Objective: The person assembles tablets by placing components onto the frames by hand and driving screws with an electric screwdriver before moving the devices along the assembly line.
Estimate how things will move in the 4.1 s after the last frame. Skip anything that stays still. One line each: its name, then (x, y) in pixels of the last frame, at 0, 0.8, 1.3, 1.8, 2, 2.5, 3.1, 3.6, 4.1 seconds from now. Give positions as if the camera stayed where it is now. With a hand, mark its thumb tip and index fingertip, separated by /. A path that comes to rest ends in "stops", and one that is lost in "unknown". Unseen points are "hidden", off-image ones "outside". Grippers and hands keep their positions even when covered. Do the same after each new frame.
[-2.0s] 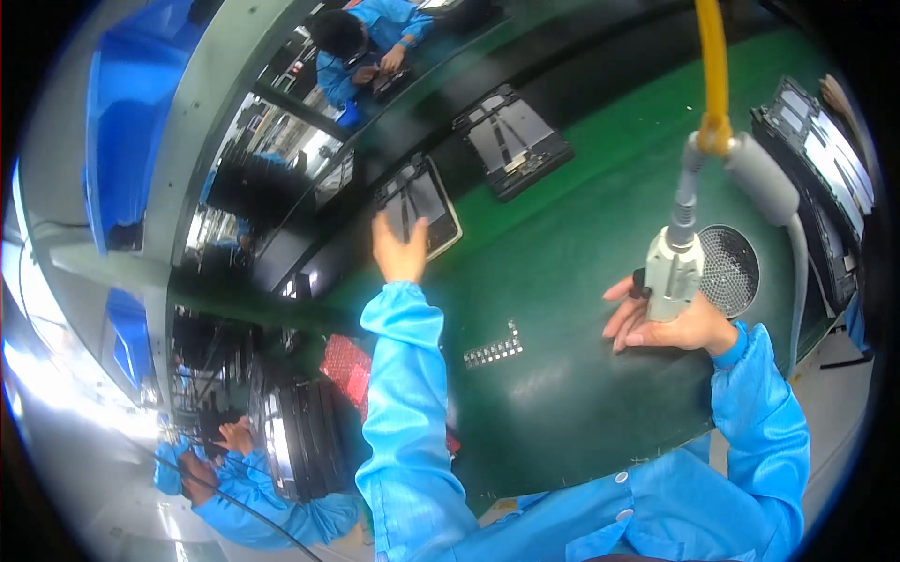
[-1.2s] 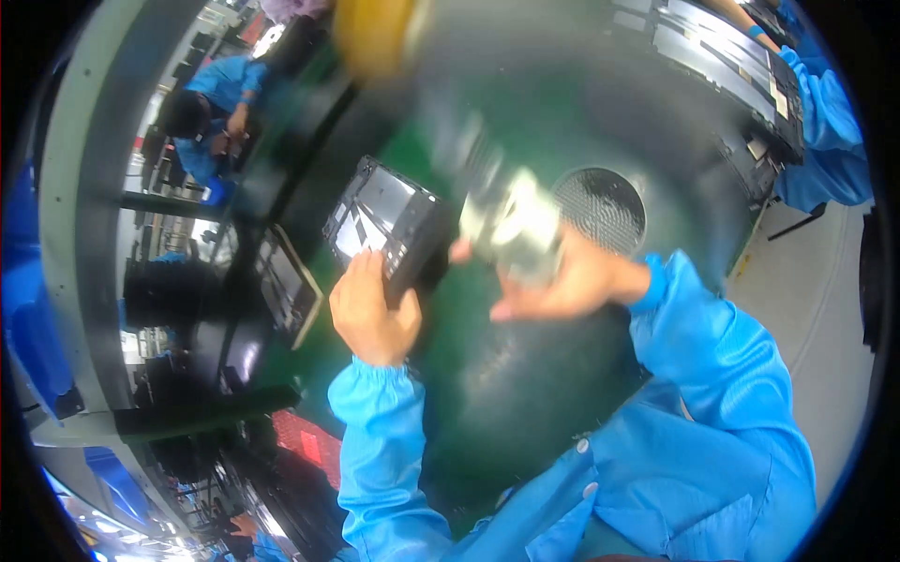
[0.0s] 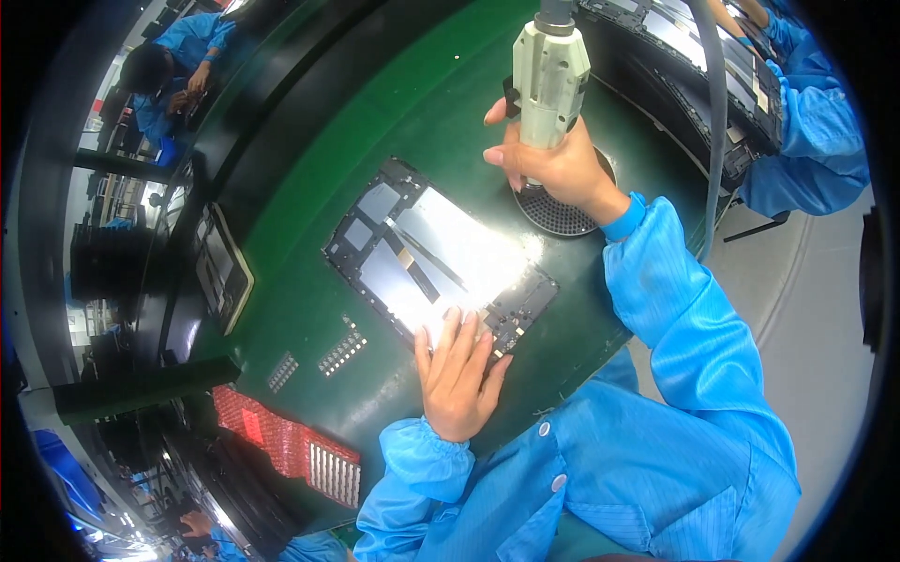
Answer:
electric screwdriver: (550, 81) (589, 83) (575, 99) (571, 106) (563, 106) (562, 115) (405, 189) (419, 188) (508, 109)
black tablet frame with silver panel: (440, 261) (436, 257) (436, 257) (436, 257) (436, 257) (436, 257) (424, 235) (409, 236) (418, 244)
left hand: (501, 361)/(488, 334) (364, 330)/(346, 309) (359, 320)/(352, 309) (405, 346)/(401, 335) (430, 340)/(423, 328) (439, 340)/(423, 327) (481, 329)/(455, 301) (484, 326)/(457, 298) (497, 338)/(441, 301)
right hand: (491, 153)/(490, 123) (497, 144)/(480, 83) (471, 188)/(454, 120) (474, 195)/(455, 126) (470, 198)/(448, 126) (474, 200)/(452, 132) (366, 295)/(344, 251) (381, 288)/(365, 250) (417, 224)/(401, 170)

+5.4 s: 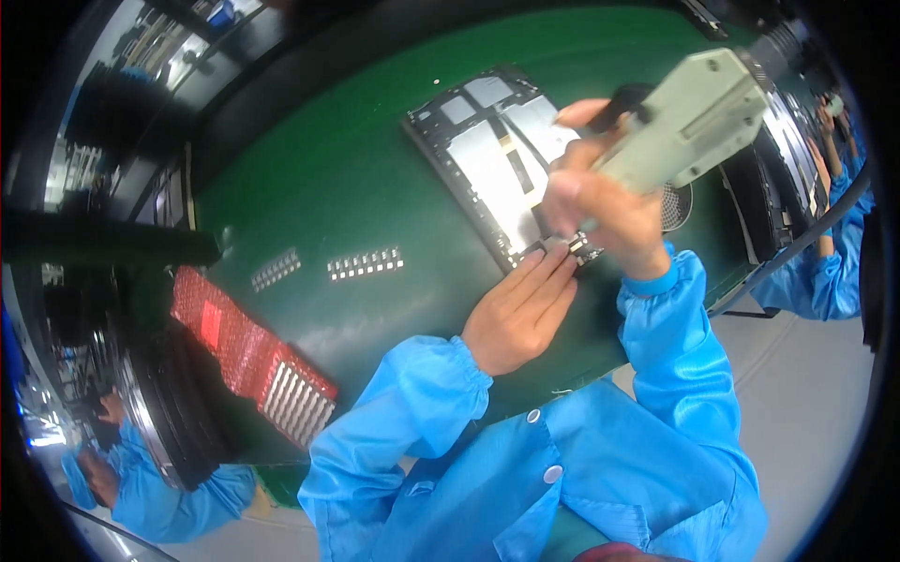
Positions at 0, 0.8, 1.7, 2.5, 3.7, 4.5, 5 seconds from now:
electric screwdriver: (686, 124) (586, 152) (487, 190) (594, 259) (727, 118) (711, 110) (747, 141)
black tablet frame with silver panel: (503, 169) (486, 168) (388, 27) (275, 105) stops
black tablet frame with silver panel: hidden hidden (788, 149) (799, 147) (537, 246) (563, 194) (562, 213)
left hand: (553, 301)/(565, 278) (556, 306)/(568, 280) (402, 88)/(395, 64) (737, 57)/(764, 65) (456, 241)/(488, 203) (573, 328)/(580, 296) (350, 275)/(333, 246)
right hand: (561, 175)/(558, 111) (481, 229)/(477, 181) (503, 337)/(453, 289) (634, 386)/(587, 368) (664, 128)/(670, 97) (655, 126)/(660, 99) (686, 126)/(684, 86)

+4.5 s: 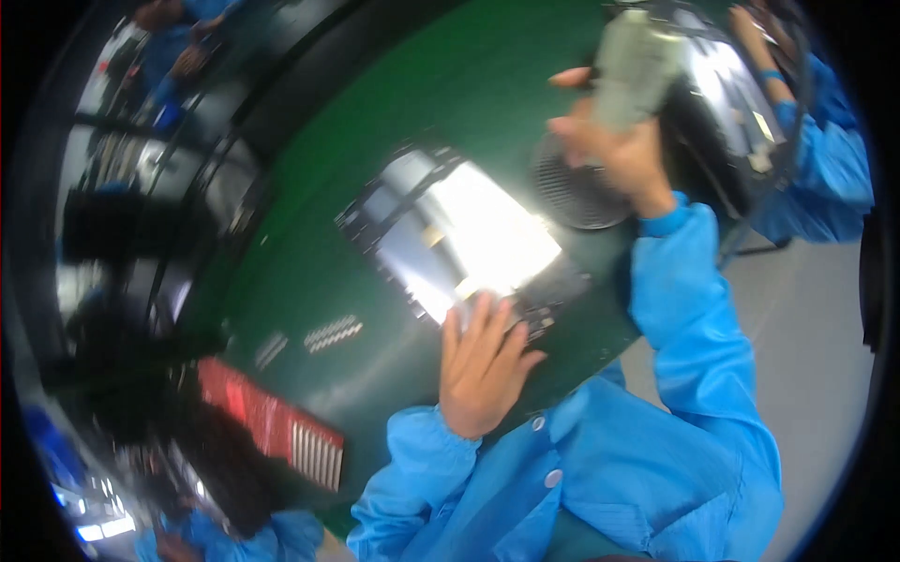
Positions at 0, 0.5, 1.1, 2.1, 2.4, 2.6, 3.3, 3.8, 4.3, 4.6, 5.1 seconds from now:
electric screwdriver: (633, 70) (685, 100) (640, 138) (548, 173) (558, 174) (551, 183) (440, 211) (457, 243) (649, 52) (602, 51) (598, 56)
black tablet frame with silver panel: (461, 242) (420, 293) (420, 293) (420, 293) (420, 293) (420, 293) (431, 273) (441, 253) (464, 234) (463, 225) (463, 225)
strip of small metal components: (332, 333) (346, 312) (362, 303) (346, 311) stops
left hand: (526, 354)/(518, 327) (328, 334)/(308, 313) (346, 327)/(328, 323) (454, 319)/(453, 314) (460, 310)/(456, 304) (464, 313)/(454, 305) (489, 340)/(471, 320) (491, 339)/(475, 320) (519, 346)/(502, 315) (550, 463)/(506, 516) (555, 518)/outside
right hand: (562, 119)/(564, 81) (592, 111)/(584, 55) (528, 198)/(502, 105) (435, 295)/(405, 212) (440, 297)/(411, 212) (433, 306)/(403, 223) (387, 315)/(362, 262) (402, 328)/(384, 291) (551, 115)/(547, 67) (530, 113)/(527, 75) (527, 116)/(526, 80)

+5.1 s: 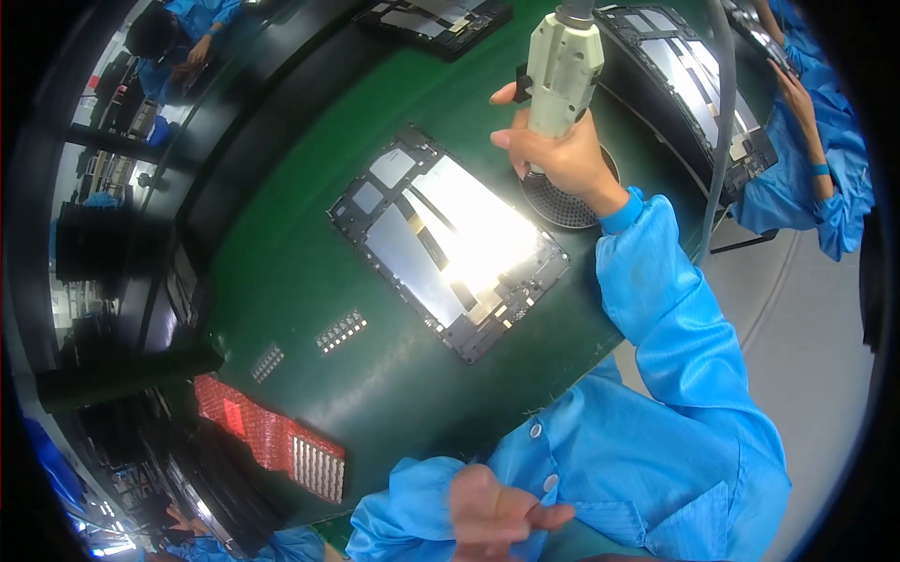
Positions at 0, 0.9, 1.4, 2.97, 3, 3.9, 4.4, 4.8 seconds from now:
electric screwdriver: (562, 76) (536, 117) (461, 173) (420, 428) (429, 429) (456, 305) (664, 37) (637, 63)
black tablet frame with silver panel: (449, 242) (431, 211) (427, 207) (208, 229) stops
black tablet frame with silver panel: (689, 91) (689, 91) (689, 91) (689, 91) (689, 91) outside (442, 283) (461, 283)
left hand: (563, 512)/outside (506, 317)/(517, 284) (514, 318)/(511, 285) (638, 114)/(660, 71) (668, 120)/(696, 82) outside (407, 351)/(416, 341) (421, 389)/(420, 340)
right hand: (500, 137)/(497, 104) (431, 225)/(417, 157) (395, 276)/(377, 221) (537, 448)/(474, 456) (549, 451)/(485, 465) (572, 414)/(481, 419) (615, 114)/(582, 57) (568, 105)/(565, 65)

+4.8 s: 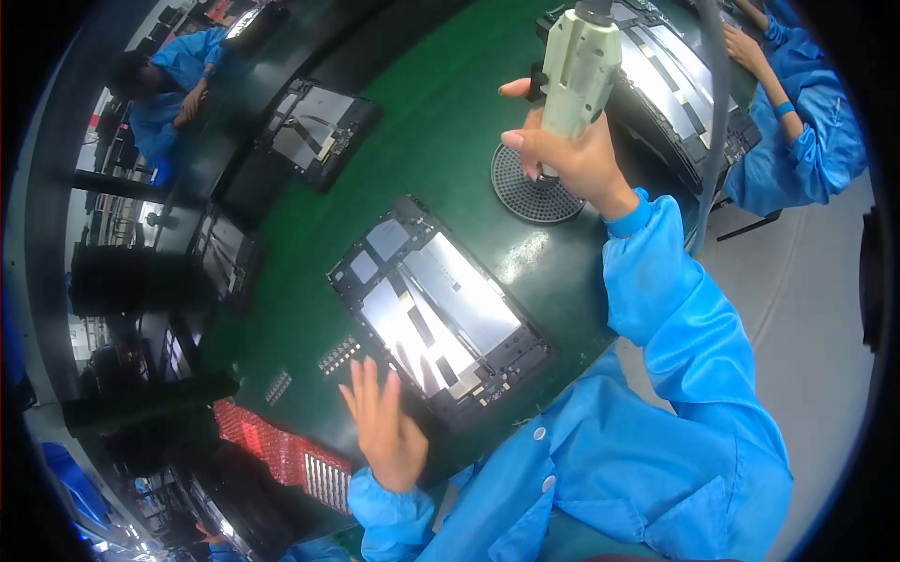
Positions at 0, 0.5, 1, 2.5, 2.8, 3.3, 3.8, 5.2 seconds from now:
electric screwdriver: (578, 73) (586, 72) (600, 62) hidden hidden (580, 94) (564, 133) (445, 183)
black tablet frame with silver panel: (437, 312) (452, 263) (467, 245) (451, 256) stops
strip of small metal components: (339, 357) (339, 357) (339, 357) (401, 318) (406, 314) (389, 330) stops
left hand: (409, 409)/(400, 368) (521, 372)/(509, 335) (538, 355)/(524, 317) (379, 343)/(368, 334) (385, 336)/(371, 335) (417, 345)/(414, 338) (475, 304)/(468, 302) (506, 332)/(485, 306)
right hand: (508, 133)/(506, 90) (526, 133)/(521, 95) (543, 123)/(540, 89) (539, 138)/(500, 73) (559, 141)/(553, 137) (473, 219)/(435, 127) (455, 270)/(414, 182) (402, 301)/(370, 245)

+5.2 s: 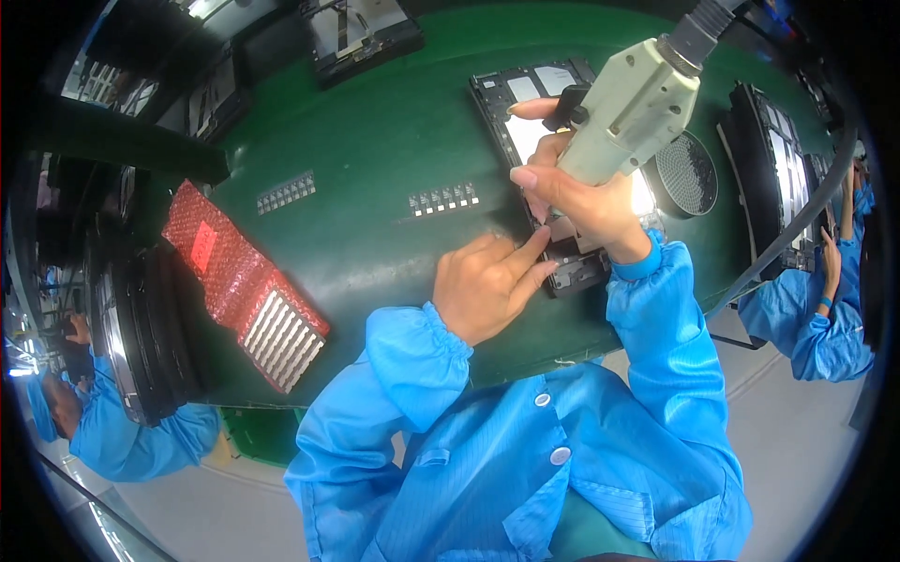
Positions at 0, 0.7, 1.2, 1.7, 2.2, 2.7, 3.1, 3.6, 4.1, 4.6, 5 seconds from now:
electric screwdriver: (630, 115) (648, 118) (747, 114) (727, 108) (779, 137) (672, 130) (674, 135) (741, 150) (691, 151) (705, 156) (697, 139)
black tablet frame with silver panel: (562, 171) (568, 166) (591, 165) (591, 168) (597, 153) (576, 137) (569, 135) (567, 140) (452, 1) outside outside
left hand: (547, 267)/(544, 234) (539, 274)/(538, 240) (538, 304)/(529, 243) (533, 306)/(530, 247) (563, 281)/(565, 233) (575, 280)/(576, 239) (576, 278)/(578, 238) (598, 273)/(607, 240) (474, 55)/(458, 41) (107, 325)/(95, 326) (130, 319)/(109, 314)
right hand: (517, 172)/(517, 110) (549, 167)/(556, 104) (686, 109)/(694, 88) (669, 110)/(677, 91) (684, 119)/(693, 84) (561, 175)/(561, 115) (556, 181)/(558, 129) (633, 150)/(648, 96) (635, 155)/(641, 114) (641, 162)/(648, 121) (625, 151)/(636, 107)

